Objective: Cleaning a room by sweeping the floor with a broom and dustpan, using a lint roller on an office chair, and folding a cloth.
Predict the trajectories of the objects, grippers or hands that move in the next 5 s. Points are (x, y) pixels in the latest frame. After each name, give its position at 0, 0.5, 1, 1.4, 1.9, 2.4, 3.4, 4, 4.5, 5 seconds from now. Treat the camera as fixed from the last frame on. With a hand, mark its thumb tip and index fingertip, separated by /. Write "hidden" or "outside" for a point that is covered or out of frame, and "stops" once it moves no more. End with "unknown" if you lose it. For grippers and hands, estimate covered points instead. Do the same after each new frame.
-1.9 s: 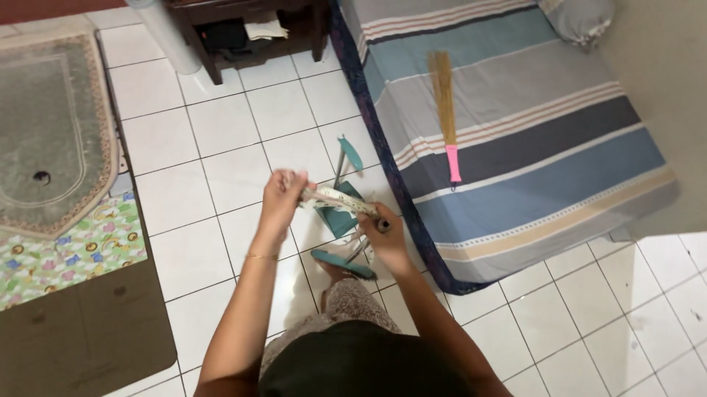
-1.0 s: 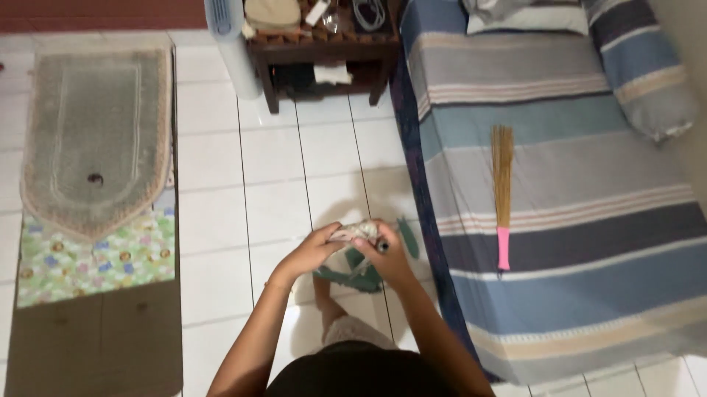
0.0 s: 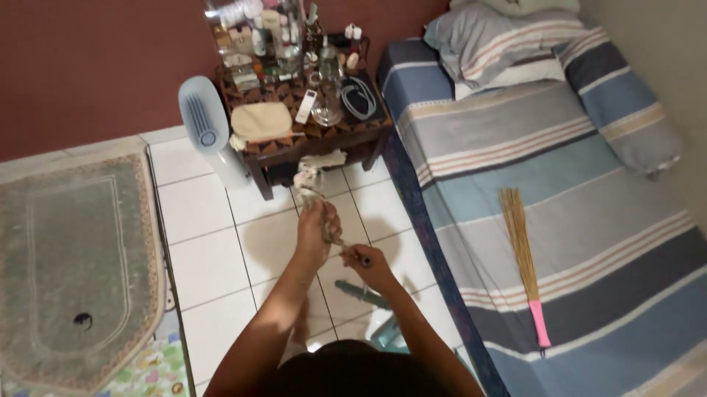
small white patterned cloth: (317, 204) (340, 184) (275, 122) (261, 116) hidden hidden hidden hidden hidden hidden
teal broom with metal handle: (362, 289) (338, 223) (349, 169) (358, 164) (350, 189) (320, 230) outside outside outside (488, 368)
teal long-handled dustpan: (391, 335) (391, 335) (391, 335) (391, 335) (391, 335) (391, 335) (399, 349) (400, 342) (405, 320) (397, 294)
left hand: (321, 197)/(331, 209) (354, 195)/(345, 199) (273, 115)/(281, 120) (264, 113)/(259, 121) (288, 147)/(295, 140) (361, 182)/(356, 187) (453, 376)/(464, 366) (476, 354)/(480, 353) (476, 309)/(477, 313) (453, 289)/(459, 293)
right hand: (344, 258)/(344, 253) (344, 188)/(343, 186) (357, 145)/(353, 142) (371, 152)/(368, 153) (330, 211)/(336, 203) (329, 282)/(335, 285) outside outside/(326, 396) outside outside

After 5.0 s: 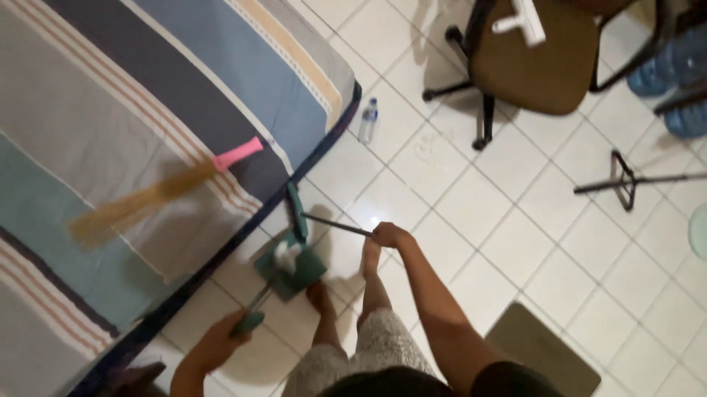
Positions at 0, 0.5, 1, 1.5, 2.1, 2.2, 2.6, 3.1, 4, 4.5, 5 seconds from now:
teal broom with metal handle: (314, 218) (337, 204) (351, 185) (404, 138) (373, 175) (357, 185) (339, 197) (408, 136) (404, 148) (459, 160) (444, 131)
teal long-handled dustpan: (289, 265) (286, 266) (306, 262) (316, 231) (321, 221) (320, 229) (320, 257) (322, 218) (357, 184) (359, 165) (368, 155)
small clear plastic water bottle: (368, 121) (368, 121) (368, 121) (393, 107) (419, 30) stops
left hand: (250, 335)/(252, 310) (254, 367)/(248, 347) (272, 375)/(272, 354) (296, 295)/(293, 284) (287, 314)/(282, 294) (285, 332)/(281, 310) (280, 351)/(279, 346) (289, 289)/(280, 275) (301, 207)/(306, 190) (320, 169)/(326, 165) (338, 158)/(337, 152)
right hand: (378, 238)/(380, 244) (390, 195)/(395, 198) (412, 182)/(414, 184) (445, 183)/(442, 184) (431, 182)/(430, 187) (411, 181)/(411, 186) (392, 197)/(394, 195) (445, 185)/(444, 188) (398, 196)/(398, 193) (465, 206)/(462, 216) (423, 157)/(428, 157)

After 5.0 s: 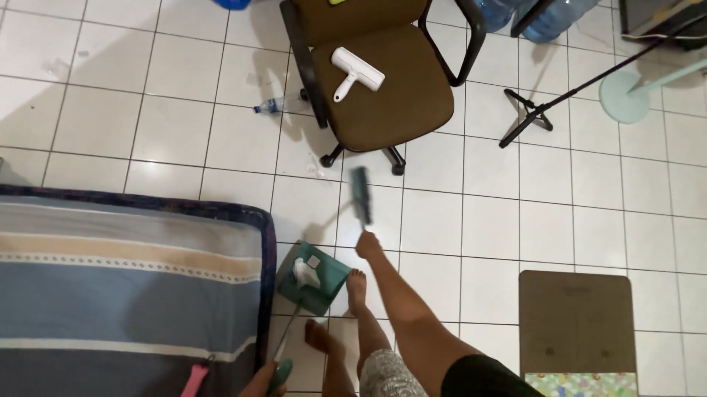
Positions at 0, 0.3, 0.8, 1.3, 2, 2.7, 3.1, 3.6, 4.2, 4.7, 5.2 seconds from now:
teal broom with metal handle: (362, 206) (373, 198) (442, 205) (320, 193) (303, 211) (265, 154) (350, 187) (386, 187) (262, 147) (270, 160) (311, 131)
teal long-handled dustpan: (313, 279) (318, 275) (324, 249) (315, 264) (288, 283) (301, 246) (305, 216) (292, 176) (177, 117) (132, 106) (151, 111)
left hand: (281, 381)/(277, 359) (295, 370)/(290, 348) (292, 363)/(289, 342) (298, 370)/(290, 346) (301, 383)/(298, 365) (315, 343)/(313, 329) (313, 304)/(304, 278) (237, 250)/(234, 236) (85, 236)/(82, 221) (54, 215)/(49, 206) (61, 215)/(61, 203)
right hand: (361, 244)/(365, 238) (409, 250)/(408, 252) (445, 237)/(447, 236) (359, 229)/(358, 227) (339, 188)/(339, 186) (322, 166)/(319, 166) (421, 208)/(421, 216) (407, 222)/(410, 222) (313, 200)/(312, 207) (296, 202)/(300, 205) (326, 177)/(330, 178)

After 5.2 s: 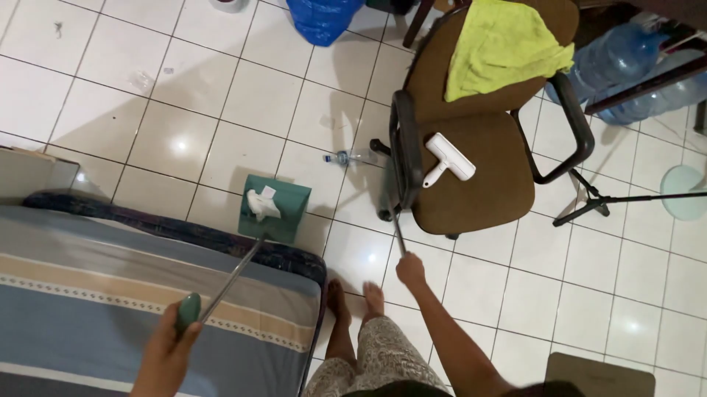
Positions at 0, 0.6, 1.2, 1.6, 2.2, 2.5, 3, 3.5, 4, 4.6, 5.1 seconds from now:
teal broom with metal handle: (393, 210) (325, 176) (292, 202) (311, 221) (333, 181) (367, 191) (295, 148) (304, 136) (362, 98) (325, 72) (336, 39)
teal long-handled dustpan: (274, 210) (247, 207) (222, 185) (224, 193) (216, 184) (219, 169) (211, 147) (194, 145) (233, 149) (274, 147) (287, 138)
small clear plastic water bottle: (347, 159) (231, 143) (145, 196) stops
left hand: (197, 324)/(193, 304) (187, 343)/(178, 325) (189, 314)/(184, 302) (190, 317)/(183, 302) (190, 290)/(184, 282) (169, 262)/(164, 253) (115, 206)/(112, 199) (103, 200)/(105, 198) (146, 189)/(136, 177) (186, 168)/(186, 157) (236, 127)/(238, 119)
right hand: (403, 261)/(405, 260) (374, 229)/(368, 229) (333, 246)/(337, 241) (360, 259)/(364, 256) (396, 224)/(394, 229) (396, 230)/(394, 233) (351, 198)/(345, 199) (323, 183)/(327, 179) (376, 161)/(375, 161) (331, 113)/(334, 114) (364, 111)/(365, 108)

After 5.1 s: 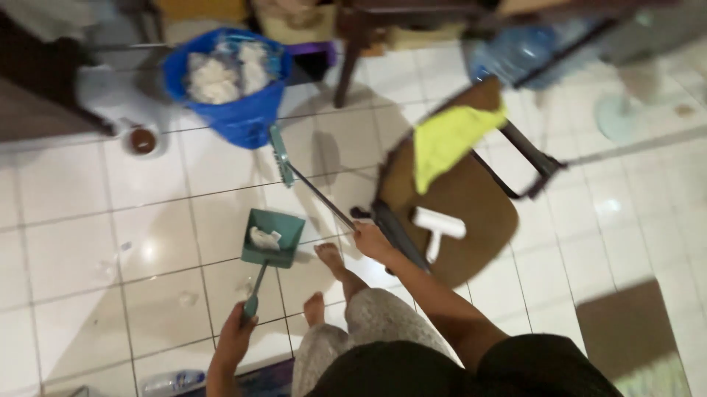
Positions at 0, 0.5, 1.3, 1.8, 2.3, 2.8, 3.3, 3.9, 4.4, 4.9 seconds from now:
teal broom with metal handle: (298, 174) (348, 251) (415, 322) (447, 332) (463, 287) (467, 269) (454, 257) (447, 250) (434, 281) (427, 256)
teal long-handled dustpan: (273, 238) (292, 239) (288, 233) stops
left hand: (256, 317)/(252, 304) (271, 282)/(267, 270) (316, 260)/(307, 250) (387, 206)/(377, 200) (413, 172)/(400, 166) (420, 166)/(410, 165) (425, 167)/(416, 168) (426, 162)/(415, 160) (419, 165)/(412, 167) (422, 156)/(416, 159)
right hand: (357, 230)/(354, 222) (401, 325)/(391, 323) (454, 353)/(457, 359) (478, 357)/(476, 355) (482, 306)/(480, 300) (438, 278)/(436, 275) (450, 271)/(443, 266) (442, 246)/(443, 249) (446, 258)/(445, 264) (434, 250)/(429, 253)

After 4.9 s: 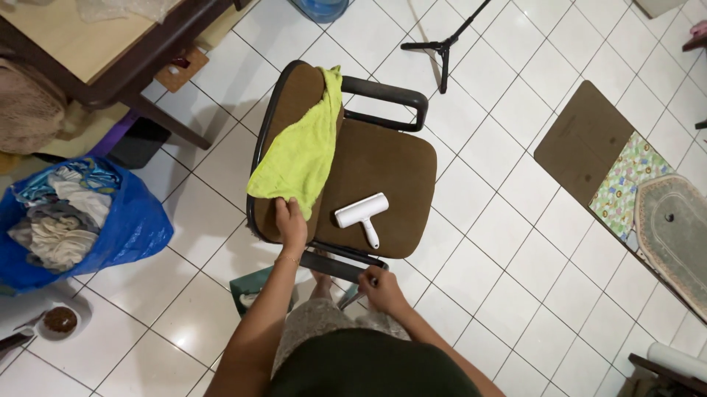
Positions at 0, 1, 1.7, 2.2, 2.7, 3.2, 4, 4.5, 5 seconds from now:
teal broom with metal handle: (358, 290) (351, 297) (355, 304) stops
lime green cloth: (299, 152) (303, 150) (307, 150) (273, 172) (249, 206) (314, 185) (315, 182) (313, 188) (294, 194)
left hand: (293, 199)/(291, 201) (275, 186)/(277, 180) (291, 166)/(278, 151) (206, 185)/(204, 149) (122, 239)/(104, 218) (246, 208)/(236, 195) (308, 207)/(302, 197) (259, 206)/(258, 206) (285, 245)/(218, 201)
right hand: (362, 276)/(361, 279) (342, 294)/(348, 298) (334, 235)/(329, 243) (371, 129)/(354, 124) (409, 160)/(401, 138) (394, 162)/(382, 146) (381, 155)/(365, 143) (376, 158)/(357, 146) (331, 176)/(312, 146)

